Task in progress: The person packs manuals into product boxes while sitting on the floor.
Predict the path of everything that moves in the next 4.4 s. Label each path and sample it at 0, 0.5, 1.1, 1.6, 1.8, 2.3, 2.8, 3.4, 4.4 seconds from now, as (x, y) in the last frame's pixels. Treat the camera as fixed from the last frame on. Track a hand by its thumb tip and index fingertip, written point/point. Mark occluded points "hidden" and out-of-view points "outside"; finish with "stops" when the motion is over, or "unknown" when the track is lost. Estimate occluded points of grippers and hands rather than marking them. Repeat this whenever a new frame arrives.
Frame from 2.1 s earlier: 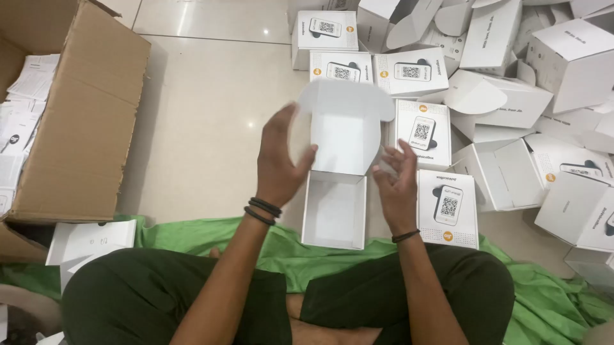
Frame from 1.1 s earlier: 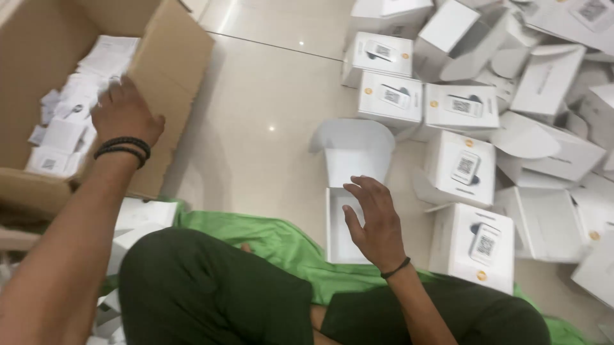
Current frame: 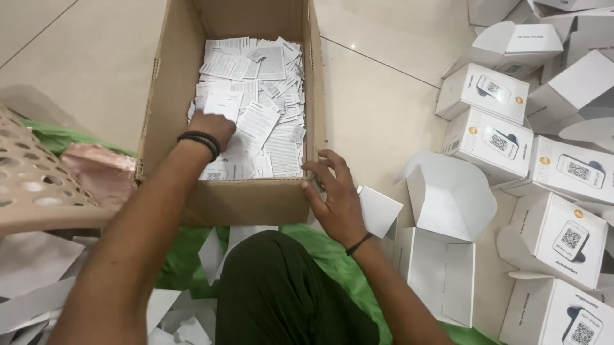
white product box with QR picture: (437, 261) (437, 261) (437, 261) (437, 261) (437, 261) (437, 261) (437, 261) (418, 247) (411, 240)
white manual with Jio logo: (222, 107) (297, 130) (297, 125) (303, 120) (316, 105) (357, 61) (408, 104) (441, 235) hidden
white manual with QR picture: hidden hidden (216, 108) (250, 100) (261, 99) (334, 94) (381, 138) (434, 235) (433, 274)
left hand: (223, 135)/(230, 127) (285, 147)/(291, 146) (260, 159)/(237, 126) (242, 103)/(245, 109) (254, 100)/(265, 108) (290, 120)/(294, 113) (301, 85)/(292, 84) (403, 207)/(406, 200) outside
right hand: (304, 185)/(305, 168) (315, 136)/(310, 122) (310, 133)/(315, 117) (315, 127)/(315, 114) (326, 113)/(326, 98) (338, 99)/(348, 83) (386, 137)/(388, 123) (430, 236)/(447, 222) outside

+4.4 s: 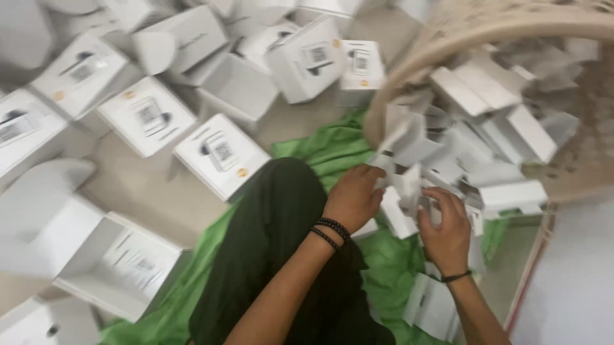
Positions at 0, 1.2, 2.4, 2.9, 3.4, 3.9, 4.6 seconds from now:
white product box with QR picture: (110, 257) (110, 257) (110, 257) (110, 257) (110, 257) (110, 257) (116, 270)
white folded cardboard insert with slot: (403, 199) (344, 153) (74, 308) hidden hidden hidden hidden
white cardboard insert with round hole: (48, 326) (48, 326) outside (53, 336) (105, 274) (104, 281) (113, 269)
left hand: (382, 192)/(384, 175) (261, 169)/(251, 131) outside (8, 296)/(21, 281) (66, 331)/(22, 285) (99, 321)/(46, 286) (121, 303)/(65, 277)
right hand: (421, 209)/(426, 193) (345, 163)/(363, 122) (26, 344)/outside outside (95, 242)/(81, 241) (90, 259)/(79, 259) (144, 285)/(95, 234)

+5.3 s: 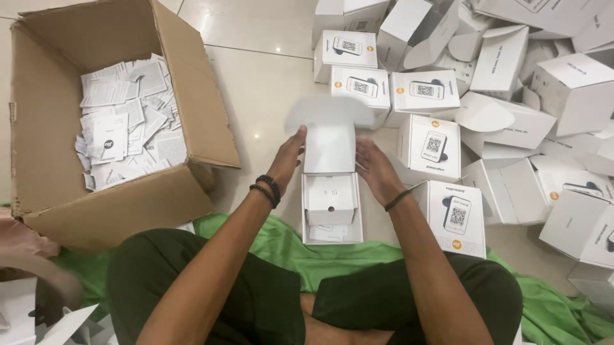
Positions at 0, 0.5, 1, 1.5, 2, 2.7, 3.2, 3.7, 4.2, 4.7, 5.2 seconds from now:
white product box with QR picture: (331, 196) (338, 196) (342, 201) (333, 192) (345, 180) (343, 189) (341, 156) (319, 147) (202, 25) hidden hidden
large brown cardboard carton: (115, 129) (115, 129) (115, 129) (115, 129) (115, 129) (115, 129) (115, 129) (92, 123) (77, 125) (75, 125) (120, 137)
left hand: (303, 130)/(304, 139) (271, 140)/(304, 150) (292, 149)/(311, 164) (311, 213)/(322, 193) (319, 171)/(313, 152) (324, 187)/(298, 151) (308, 188)/(289, 154) (174, 120)/(160, 82) (167, 105)/(148, 75) (242, 117)/(237, 92) (374, 189)/(374, 171)
right hand: (368, 140)/(353, 140) (409, 163)/(385, 155) (428, 167)/(392, 159) (355, 219)/(355, 197) (388, 186)/(379, 159) (365, 198)/(378, 170) (354, 182)/(376, 168) (335, 173)/(355, 168) (261, 134)/(261, 129) (298, 197)/(292, 173) (408, 202)/(411, 181)

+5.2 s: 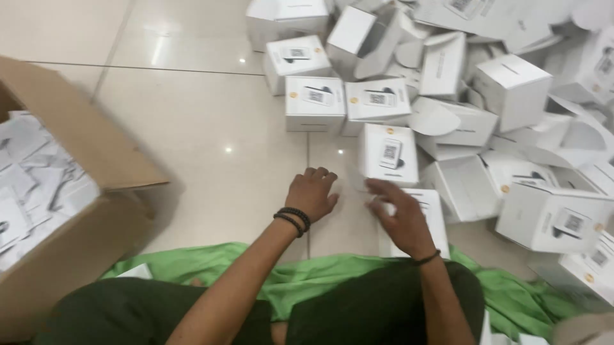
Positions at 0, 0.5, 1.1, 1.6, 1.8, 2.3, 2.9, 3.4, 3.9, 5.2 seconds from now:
white product box with QR picture: (414, 222) (376, 217) (311, 210) (294, 219) (303, 197) (307, 211) (302, 222) (298, 217) stops
large brown cardboard carton: (58, 192) (58, 192) (58, 192) (58, 192) (58, 192) (58, 192) (58, 192) (58, 192) outside outside
left hand: (335, 197)/(332, 179) (360, 209)/(340, 203) (290, 195)/(292, 178) (269, 210)/(251, 223) (279, 202)/(256, 190) (270, 184)/(279, 173) (289, 206)/(297, 192) (269, 191)/(275, 169) (31, 190)/(30, 185) (23, 186)/(19, 176)
right hand: (364, 206)/(365, 185) (391, 209)/(405, 191) (339, 212)/(343, 199) (325, 239)/(339, 202) (329, 233)/(343, 197) (373, 204)/(360, 211) (320, 232)/(334, 198) (314, 215)/(327, 184) (104, 180)/(78, 176) (70, 196)/(65, 131)

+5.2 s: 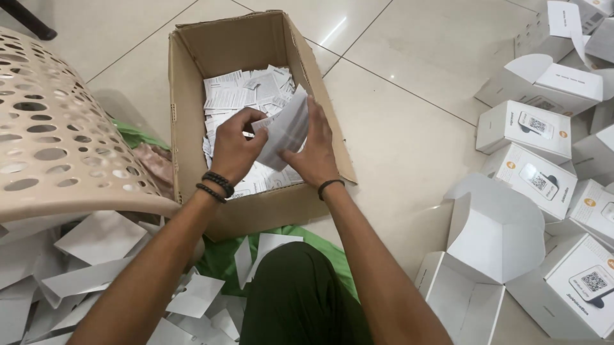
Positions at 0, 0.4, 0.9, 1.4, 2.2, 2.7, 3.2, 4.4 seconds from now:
white manual with Jio logo: (284, 129) (282, 131) (276, 125) (291, 140) (307, 113) (308, 96) (286, 113) (322, 120)
white manual with QR picture: hidden hidden hidden hidden (250, 104) (260, 110) (277, 110) hidden
left hand: (265, 130)/(265, 120) (243, 109)/(245, 110) (259, 120)/(266, 116) (269, 130)/(276, 115) (243, 123)/(246, 108) (257, 129)/(263, 111) (296, 118)/(277, 92) (287, 124)/(290, 122)
right hand: (282, 150)/(312, 99) (300, 133)/(309, 122) (288, 131)/(282, 113) (292, 142)/(303, 127) (314, 139)/(316, 130) (323, 117)/(322, 107) (295, 137)/(293, 128) (329, 126)/(337, 125)

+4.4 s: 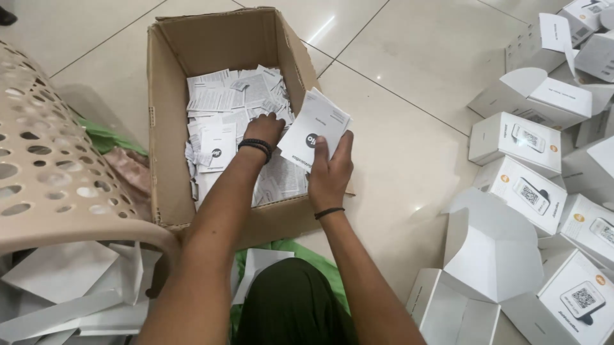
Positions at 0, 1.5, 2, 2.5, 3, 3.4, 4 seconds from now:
white manual with Jio logo: (314, 131) (433, 303) (452, 331) (452, 331) (452, 331) (452, 331) hidden
white folded cardboard insert with slot: hidden hidden hidden outside outside (531, 340) (439, 315)
left hand: (275, 129)/(279, 127) (432, 288)/(419, 285) outside outside outside (514, 311)/(549, 298) (445, 296)/(462, 290)
right hand: (321, 138)/(328, 137) (430, 294)/(455, 278) outside outside outside outside outside

